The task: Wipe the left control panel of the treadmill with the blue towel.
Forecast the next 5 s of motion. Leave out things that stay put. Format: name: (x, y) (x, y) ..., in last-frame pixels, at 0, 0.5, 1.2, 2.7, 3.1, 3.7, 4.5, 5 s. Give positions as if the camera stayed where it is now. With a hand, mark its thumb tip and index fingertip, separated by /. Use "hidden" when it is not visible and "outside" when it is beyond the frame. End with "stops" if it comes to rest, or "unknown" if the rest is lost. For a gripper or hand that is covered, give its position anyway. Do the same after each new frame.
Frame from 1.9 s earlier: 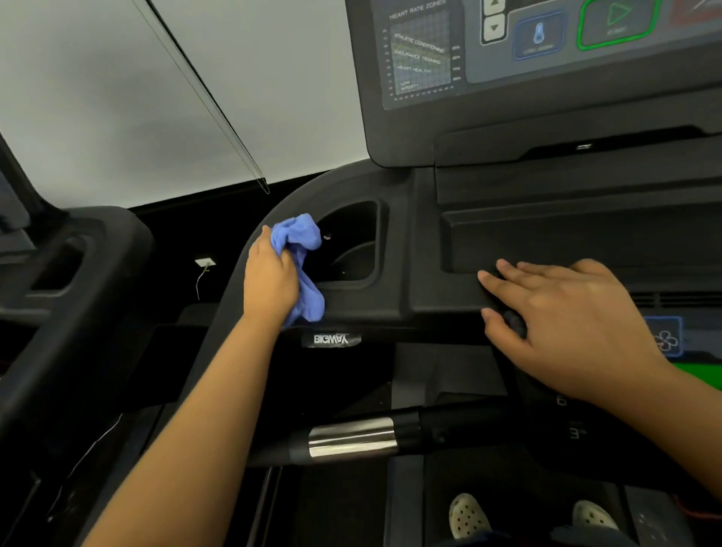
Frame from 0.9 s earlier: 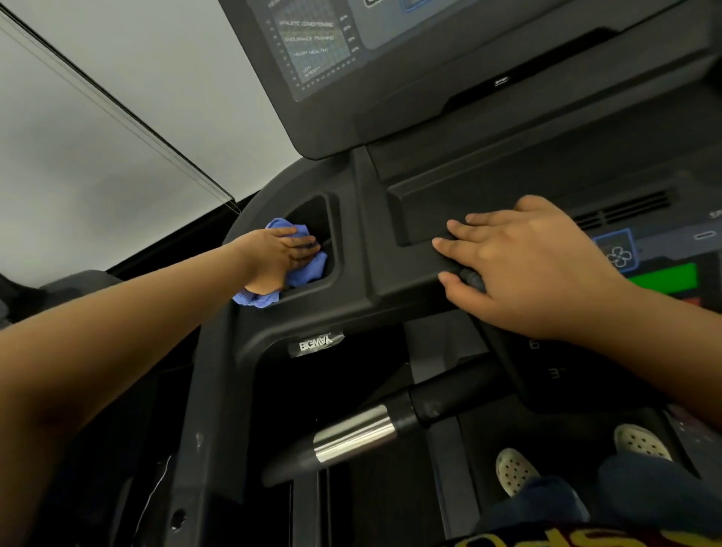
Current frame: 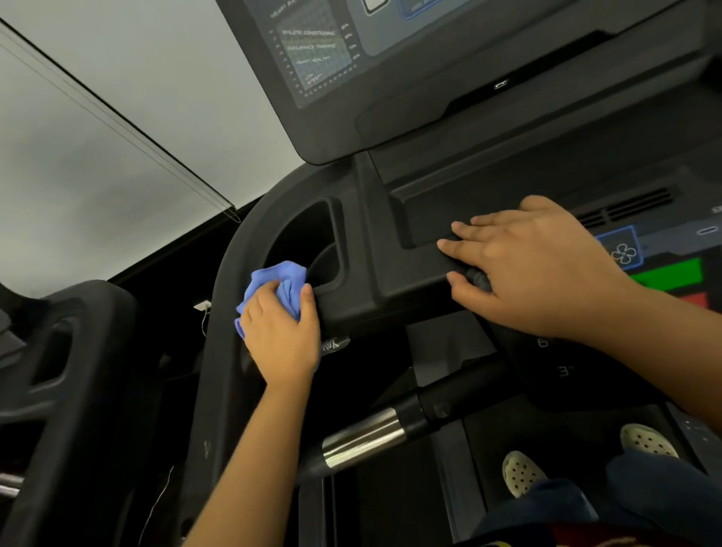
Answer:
blue towel: (275, 293) (319, 315) (324, 309) (294, 238) (284, 256) (260, 301) (317, 309) (309, 317)
left hand: (302, 284)/(285, 294) (331, 299)/(331, 270) (335, 265)/(325, 296) (291, 252)/(296, 249) (295, 283)/(296, 281) (277, 255)/(285, 279) (316, 268)/(302, 236) (236, 291)/(217, 277)
right hand: (453, 272)/(453, 252) (455, 272)/(454, 250) (460, 271)/(460, 253) (459, 265)/(456, 241) (453, 274)/(452, 251) (460, 277)/(462, 260) (331, 312)/(314, 256) (295, 336)/(273, 281)

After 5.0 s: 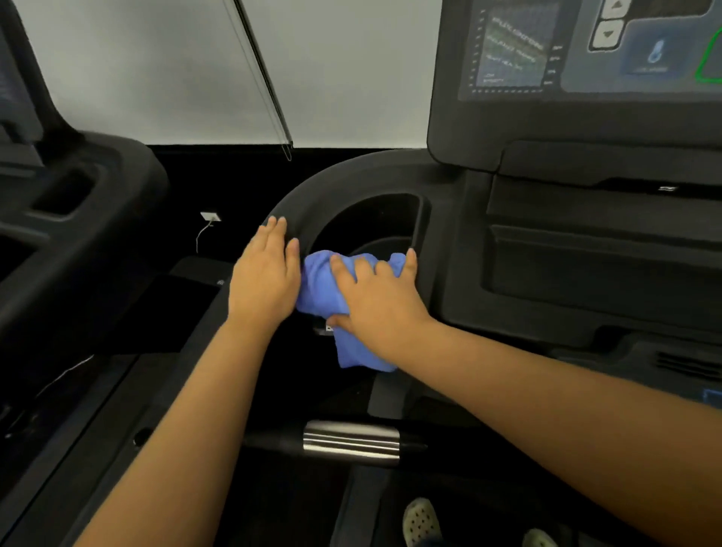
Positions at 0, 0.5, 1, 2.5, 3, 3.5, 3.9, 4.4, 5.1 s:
blue towel: (350, 302) (416, 189) (387, 217) (376, 238) (367, 252) (358, 265) (358, 264) (398, 287) (373, 280)
right hand: (329, 313)/(333, 251) (422, 195)/(404, 164) (402, 222)/(365, 213) (373, 202)/(373, 218) unknown

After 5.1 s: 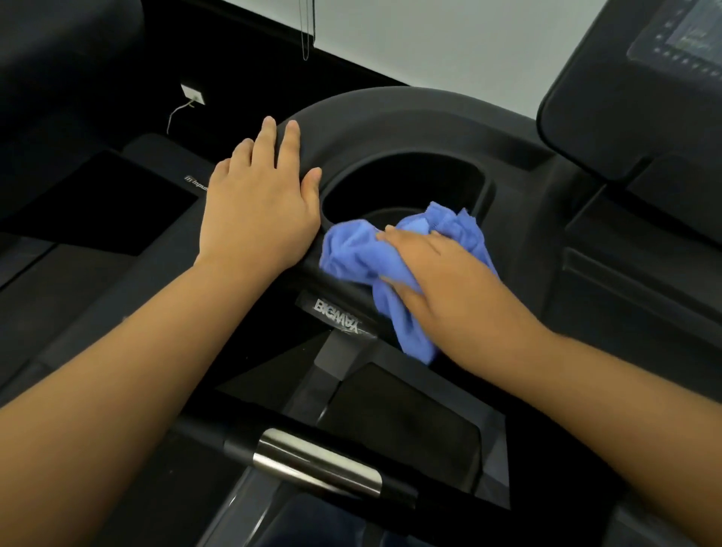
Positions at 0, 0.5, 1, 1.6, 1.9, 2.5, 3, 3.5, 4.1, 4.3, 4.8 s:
blue towel: (400, 265) (387, 226) (401, 244) (413, 286) (461, 324) (363, 262) (441, 298) (426, 191) (441, 176) (442, 175) (450, 272)
left hand: (309, 172)/(282, 120) (305, 170)/(280, 119) (305, 174)/(282, 121) (308, 176)/(281, 125) (309, 175)/(281, 124) (313, 172)/(283, 126) (317, 168)/(285, 119) (336, 176)/(291, 117) stops
right hand: (378, 273)/(372, 238) (416, 220)/(417, 221) (398, 242)/(384, 253) (409, 373)/(386, 314) (472, 406)/(448, 345) (331, 318)/(319, 239) (433, 369)/(459, 293) (447, 224)/(434, 225) (421, 235)/(424, 221) (411, 229)/(440, 232) (408, 237)/(428, 264)

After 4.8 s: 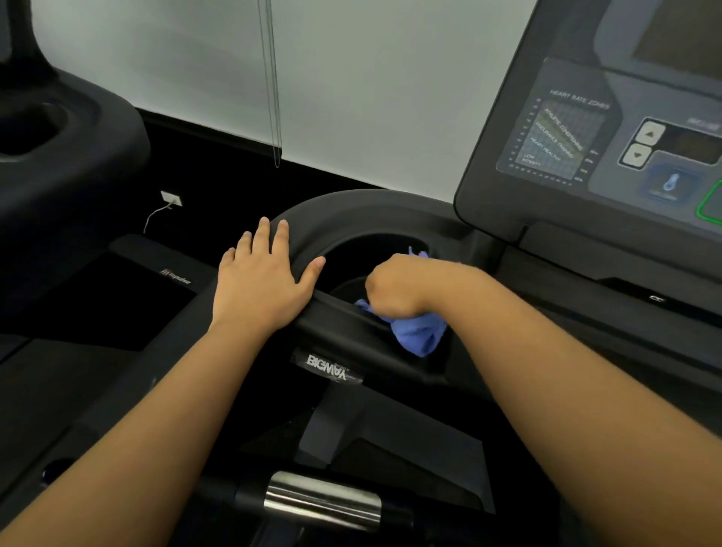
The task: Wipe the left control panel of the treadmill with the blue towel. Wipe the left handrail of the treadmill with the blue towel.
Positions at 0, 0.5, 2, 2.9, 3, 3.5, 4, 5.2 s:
blue towel: (413, 318) (440, 339) (444, 537) (455, 527) (441, 512) (267, 481) (305, 505) (443, 515)
left hand: (320, 257)/(280, 217) (319, 261)/(278, 219) outside/(520, 474) outside/(487, 500) outside/(467, 488) (258, 536)/(286, 460) outside/(347, 475) outside/(475, 494)
right hand: (379, 295)/(396, 313) (419, 377)/(409, 341) outside/(474, 503) outside/(530, 462) outside/(528, 455) outside/(532, 454) outside/(532, 454) outside/(526, 467)

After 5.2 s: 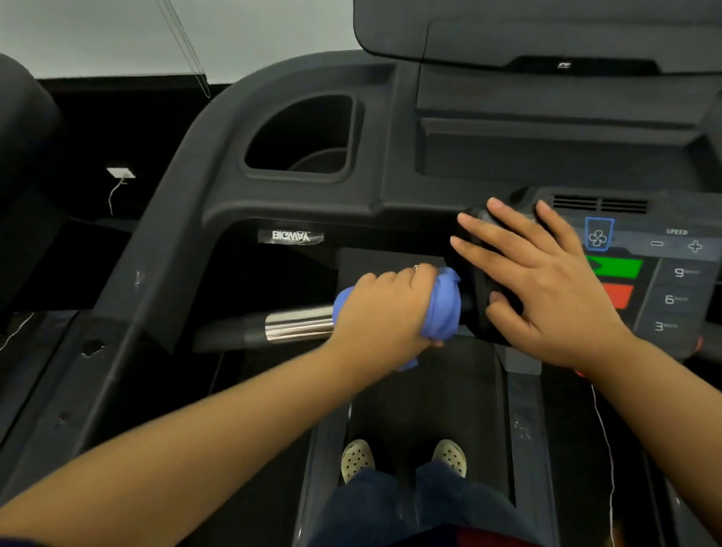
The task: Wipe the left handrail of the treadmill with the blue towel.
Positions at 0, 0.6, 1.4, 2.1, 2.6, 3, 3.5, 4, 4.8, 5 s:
blue towel: (408, 308) (278, 326) (237, 348) (206, 187) (220, 138) (256, 92) (145, 250) (78, 416) (184, 205) (192, 203)
left hand: (433, 339)/(429, 283) (320, 322)/(277, 308) (267, 382)/(280, 318) (108, 245)/(144, 255) (110, 249)/(157, 275) (111, 250)/(153, 268) (44, 251)/(126, 261) (7, 307)/(73, 254) (192, 138)/(202, 141) (214, 170)/(194, 138)
right hand: (492, 293)/(455, 241) (478, 276)/(453, 241) (224, 406)/(201, 268) (232, 162)/(209, 143) (190, 137)/(201, 107) (229, 76)/(244, 73) (110, 252)/(121, 250) (49, 439)/(12, 397) (142, 178)/(165, 138) (151, 225)/(177, 151)

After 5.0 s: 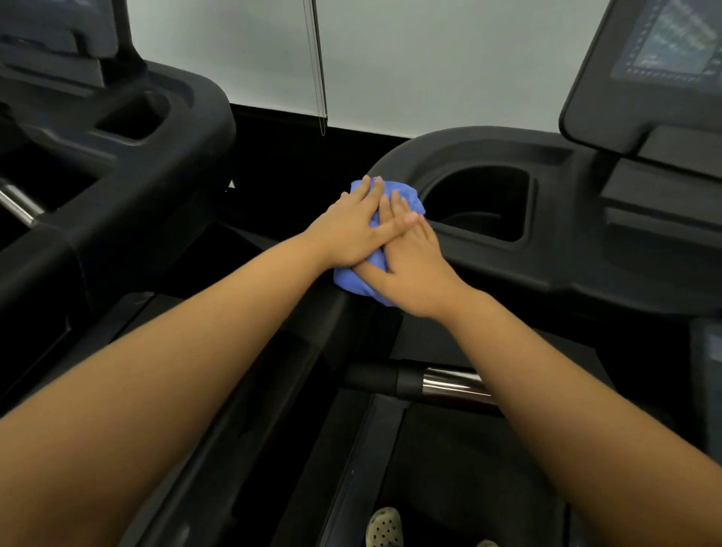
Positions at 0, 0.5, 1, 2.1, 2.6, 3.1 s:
blue towel: (377, 240) (355, 282) (324, 327) (287, 391) (320, 314) (284, 415)
left hand: (411, 216)/(385, 181) (374, 301)/(358, 226) (334, 346)/(319, 270) (334, 353)/(319, 292) (373, 306)/(371, 239) (329, 426)/(350, 372)
right hand: (354, 256)/(378, 191) (375, 350)/(382, 289) (381, 358)/(406, 339) (396, 401)/(420, 357) (397, 401)/(415, 354) (402, 404)/(422, 352)

